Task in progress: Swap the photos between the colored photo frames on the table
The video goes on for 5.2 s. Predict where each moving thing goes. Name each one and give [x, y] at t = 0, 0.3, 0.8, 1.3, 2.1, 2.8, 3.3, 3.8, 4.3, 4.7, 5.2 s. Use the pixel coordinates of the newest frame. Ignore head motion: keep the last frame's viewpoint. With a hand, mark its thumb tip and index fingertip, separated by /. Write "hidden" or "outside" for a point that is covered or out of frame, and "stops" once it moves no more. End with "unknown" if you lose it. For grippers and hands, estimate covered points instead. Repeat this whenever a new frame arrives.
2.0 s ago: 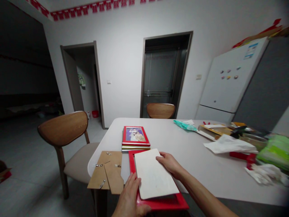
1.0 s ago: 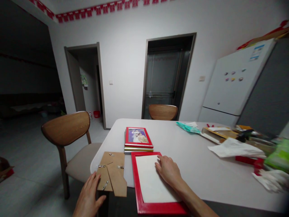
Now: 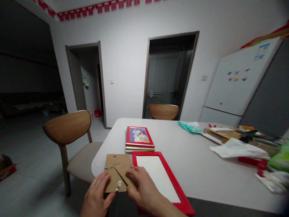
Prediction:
red photo frame: [158, 180] [158, 180] [152, 179] stops
brown backing board with stand: [118, 172] [152, 178] [152, 177] [151, 177] [151, 176] [151, 176] [150, 175] [149, 175] [150, 177] stops
left hand: [111, 189]/[111, 176] [145, 205]/[147, 190] outside/[151, 191] outside/[150, 197] outside/[148, 197] [151, 216]/[148, 199] [149, 215]/[147, 202] [148, 212]/[148, 196] [149, 214]/[147, 192] [148, 215]/[147, 194] [151, 205]/[157, 194]
right hand: [131, 187]/[126, 174] [171, 196]/[162, 182] [165, 195]/[158, 182] [163, 175]/[160, 176] [142, 176]/[138, 178] [138, 173]/[139, 180] [141, 174]/[139, 177] [154, 202]/[153, 208] [146, 164]/[143, 161] [142, 154]/[143, 155] [161, 155]/[157, 155]

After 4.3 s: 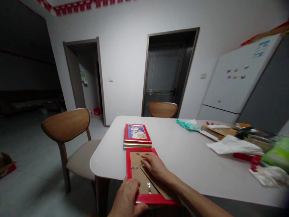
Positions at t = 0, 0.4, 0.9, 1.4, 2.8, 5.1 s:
red photo frame: [146, 175] [146, 174] [147, 173] [156, 157] [178, 153] [178, 153]
left hand: [144, 207]/[143, 187] [144, 208]/[142, 188] [147, 199]/[152, 188] [167, 169]/[155, 156] [131, 147]/[130, 137] unknown
right hand: [143, 160]/[140, 157] [139, 151]/[140, 152] [157, 151]/[154, 151] [167, 161]/[163, 154] [149, 139]/[147, 137] unknown

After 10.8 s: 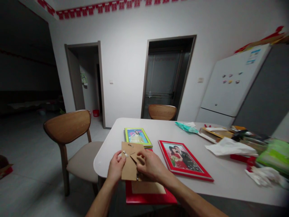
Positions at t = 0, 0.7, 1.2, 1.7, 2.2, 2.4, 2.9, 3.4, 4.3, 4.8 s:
red photo frame: [147, 180] [146, 174] [147, 167] [150, 174] [150, 174] [150, 174] [152, 176] stops
purple wedding photo with beige paper back: [148, 186] [146, 172] [143, 161] [125, 170] [126, 171] [125, 171] [137, 157] [152, 170] [148, 171] [152, 181]
brown backing board with stand: [134, 161] [113, 167] [114, 166] [114, 166] [114, 166] [114, 166] [114, 166] [114, 166] [114, 165] [148, 169]
left hand: [125, 156]/[123, 152] [104, 164]/[101, 155] [158, 176]/[161, 162] [112, 178]/[106, 165] [119, 194]/[122, 173] [125, 190]/[133, 175] [127, 161]/[126, 154] [145, 210]/[145, 181] [101, 179]/[104, 170] [134, 187]/[140, 177]
right hand: [139, 165]/[137, 157] [160, 167]/[158, 157] [154, 155]/[154, 145] [162, 165]/[160, 158] [159, 167]/[159, 167] [157, 168]/[156, 163] [147, 157]/[141, 153] [157, 162]/[150, 158] [140, 165]/[138, 160] [157, 172]/[152, 161]

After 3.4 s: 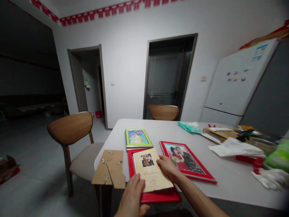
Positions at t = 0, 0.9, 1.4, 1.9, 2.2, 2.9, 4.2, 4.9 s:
red photo frame: [151, 176] [151, 176] [151, 176] [148, 174] [146, 174] [141, 170] [142, 171] [144, 172]
purple wedding photo with beige paper back: [151, 170] [148, 172] [151, 181] hidden hidden hidden hidden hidden
brown backing board with stand: [110, 168] [112, 165] [138, 167] [152, 174] [149, 173] [141, 169] [138, 169] [140, 168]
left hand: [144, 211]/[144, 181] [101, 178]/[104, 170] [133, 187]/[139, 177] [148, 194]/[152, 188] [144, 208]/[144, 185] [135, 198]/[138, 183] [136, 198]/[137, 177] [144, 207]/[144, 184]
right hand: [156, 162]/[150, 159] [139, 166]/[137, 161] [155, 172]/[151, 161] [161, 180]/[158, 176] [154, 176]/[153, 172] [149, 180]/[144, 175] [134, 161]/[132, 164] [141, 149]/[140, 152]

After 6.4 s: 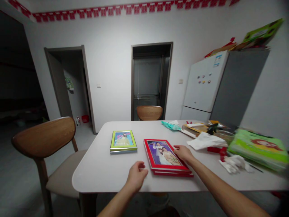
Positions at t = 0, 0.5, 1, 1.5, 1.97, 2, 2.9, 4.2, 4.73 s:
lime green photo frame: [123, 140] [124, 139] [127, 147] [127, 177] [124, 177] [124, 176] [125, 177] stops
left hand: [146, 169]/[145, 163] [117, 156]/[116, 146] [126, 151]/[124, 144] [111, 174]/[107, 162] [110, 182]/[106, 167] [110, 182]/[106, 167] [110, 181]/[107, 167] [110, 180]/[109, 166] [111, 180]/[109, 166]

